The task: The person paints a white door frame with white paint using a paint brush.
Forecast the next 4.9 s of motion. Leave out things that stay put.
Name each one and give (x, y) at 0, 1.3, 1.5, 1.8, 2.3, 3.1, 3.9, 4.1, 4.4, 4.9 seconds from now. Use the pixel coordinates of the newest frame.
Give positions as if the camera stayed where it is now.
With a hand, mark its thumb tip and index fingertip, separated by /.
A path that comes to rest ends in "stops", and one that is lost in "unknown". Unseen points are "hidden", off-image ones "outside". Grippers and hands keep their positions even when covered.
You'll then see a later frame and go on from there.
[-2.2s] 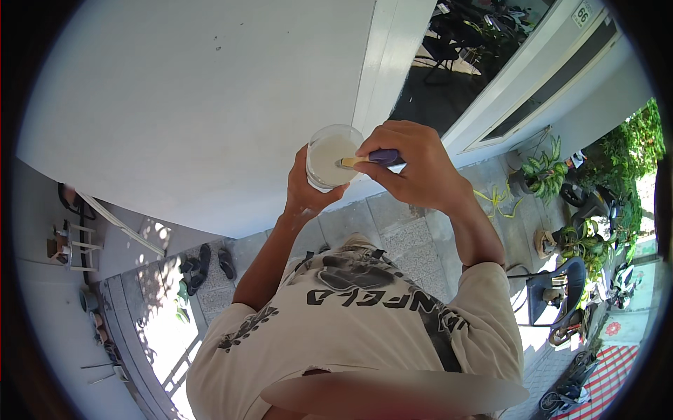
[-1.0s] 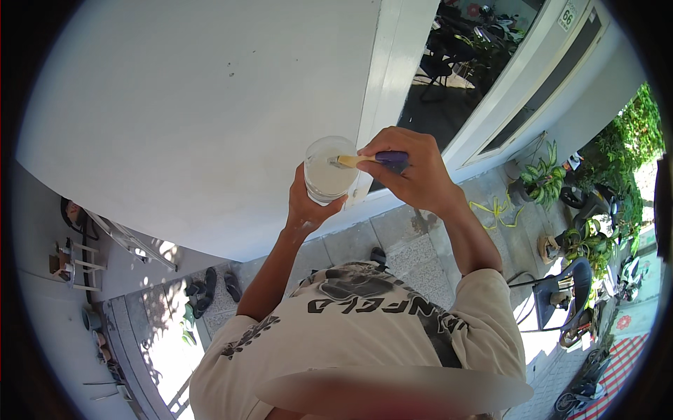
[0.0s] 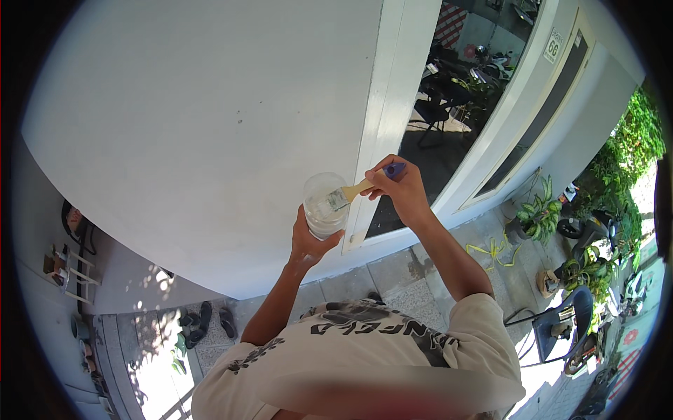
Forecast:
clear plastic cup of white paint: (325, 204) (327, 207) (322, 206) (326, 207) (323, 210) (327, 208) (340, 198) (338, 197) (331, 197) (332, 194)
paint brush with purple-tipped wooden handle: (359, 188) outside hidden hidden outside outside outside outside outside hidden
left hand: (342, 232)/(320, 201) (345, 233)/(321, 204) (342, 232)/(317, 203) (344, 235)/(319, 205) (340, 236)/(314, 208) (352, 231)/(319, 207) (362, 222)/(330, 196) (360, 220)/(328, 196) (354, 220)/(322, 196) (353, 219)/(322, 194)

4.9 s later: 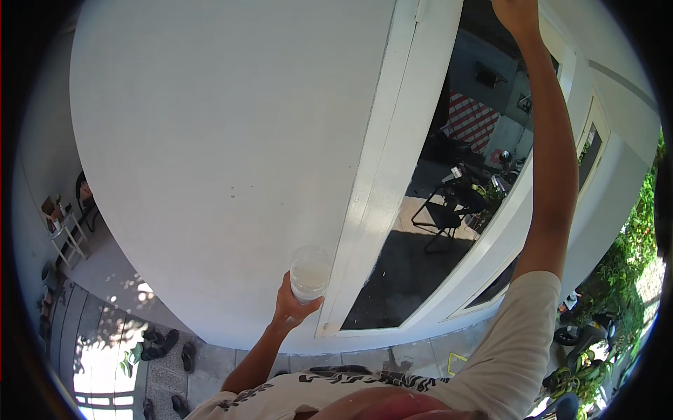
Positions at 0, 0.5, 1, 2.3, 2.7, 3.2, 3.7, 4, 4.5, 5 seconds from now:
clear plastic cup of white paint: (310, 273) (313, 272) (307, 272) (300, 273) (301, 276) (306, 279) (313, 279) (312, 284) (324, 290) (316, 290)
paint brush with purple-tipped wooden handle: hidden hidden hidden hidden outside outside (433, 33) (418, 76) (447, 20) (449, 19)
left hand: (322, 299)/(302, 271) (325, 299)/(305, 267) (318, 298)/(296, 267) (312, 298)/(291, 268) (314, 302)/(293, 271) (319, 304)/(299, 273) (323, 308)/(303, 276) (323, 312)/(303, 279) (334, 317)/(312, 283) (328, 318)/(306, 286)

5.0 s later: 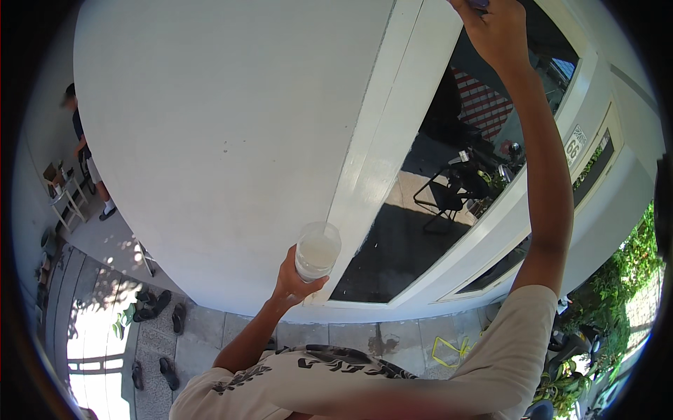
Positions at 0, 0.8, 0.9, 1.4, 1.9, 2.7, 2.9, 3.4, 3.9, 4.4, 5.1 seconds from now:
paint brush with purple-tipped wooden handle: (473, 2) (417, 13) (410, 15) hidden hidden hidden hidden hidden (400, 101) (342, 238) (324, 249)
right hand: (443, 1)/outside outside (409, 24)/(413, 17) outside outside outside outside outside (402, 104)/(404, 98) (345, 240)/(346, 230) (325, 254)/(327, 247)

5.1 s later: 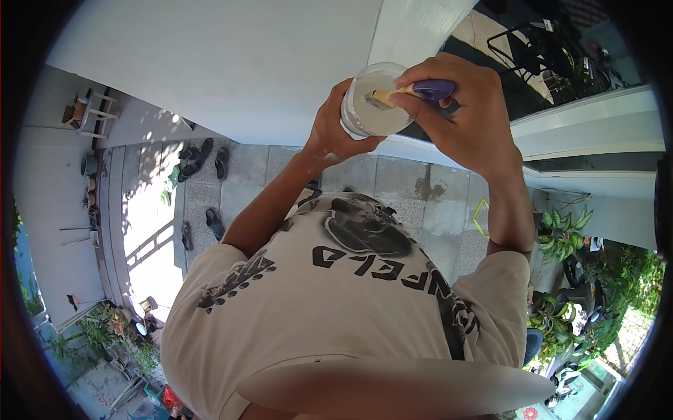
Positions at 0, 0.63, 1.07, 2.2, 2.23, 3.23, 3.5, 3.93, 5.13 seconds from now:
clear plastic cup of white paint: (379, 101) (376, 98) (376, 92) (366, 63) (369, 63) (375, 70) hidden hidden hidden
paint brush with purple-tipped wooden handle: (394, 94) (404, 113) (401, 112) hidden hidden hidden hidden hidden hidden
left hand: (383, 139)/(362, 81) (380, 134)/(359, 79) (383, 129)/(362, 75) (369, 104)/(359, 53) (370, 104)/(360, 53) (379, 113)/(363, 58) unknown
right hand: (395, 104)/(401, 91) (407, 124)/(413, 108) (404, 121)/(408, 106) unknown

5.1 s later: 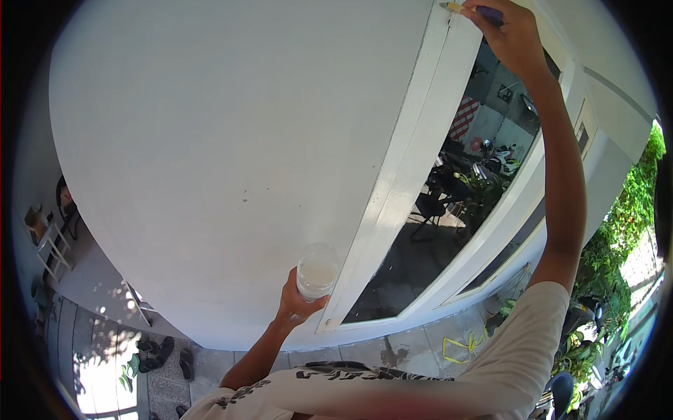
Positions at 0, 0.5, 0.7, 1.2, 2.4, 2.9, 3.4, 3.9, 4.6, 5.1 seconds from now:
clear plastic cup of white paint: hidden (316, 272) (313, 272) (318, 273) hidden (320, 274) (325, 282) (336, 302) (312, 305) (298, 333)
paint brush with purple-tipped wooden handle: (464, 10) (462, 15) (461, 16) hidden hidden (472, 59) (455, 148) (425, 269) (375, 294) (376, 329)
right hand: (466, 13)/(469, 11) outside (463, 18)/(466, 15) outside outside (476, 60)/(475, 55) (461, 153)/(462, 145) (447, 269)/(444, 265) (396, 297)/(400, 270) (418, 389)/(453, 341)

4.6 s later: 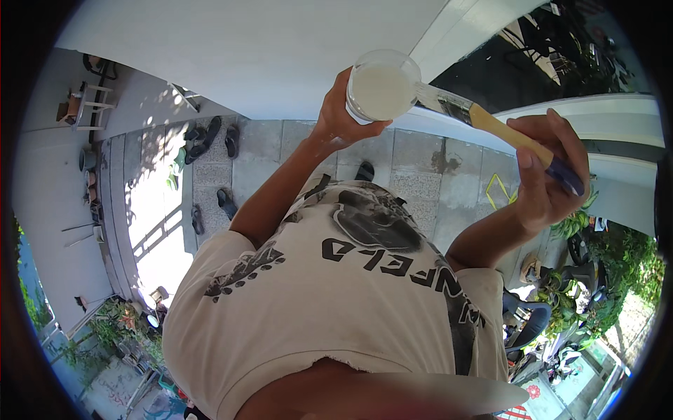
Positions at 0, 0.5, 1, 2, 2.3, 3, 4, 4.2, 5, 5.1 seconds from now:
clear plastic cup of white paint: (382, 87) (353, 123) (328, 120) (334, 123) (337, 122) (399, 114) (467, 93) (471, 90) (476, 89) (477, 88)
paint brush with purple-tipped wooden handle: (492, 124) (495, 244) (485, 302) (340, 153) (346, 142) (459, 137) (525, 106) (527, 101) (522, 98) (518, 97)
left hand: (390, 124)/(369, 69) (349, 161)/(331, 102) (331, 161)/(312, 97) (333, 163)/(322, 101) (336, 164)/(326, 101) (396, 153)/(390, 92) (475, 125)/(465, 81) (480, 123)/(470, 78) (485, 121)/(475, 74) (485, 121)/(475, 74)

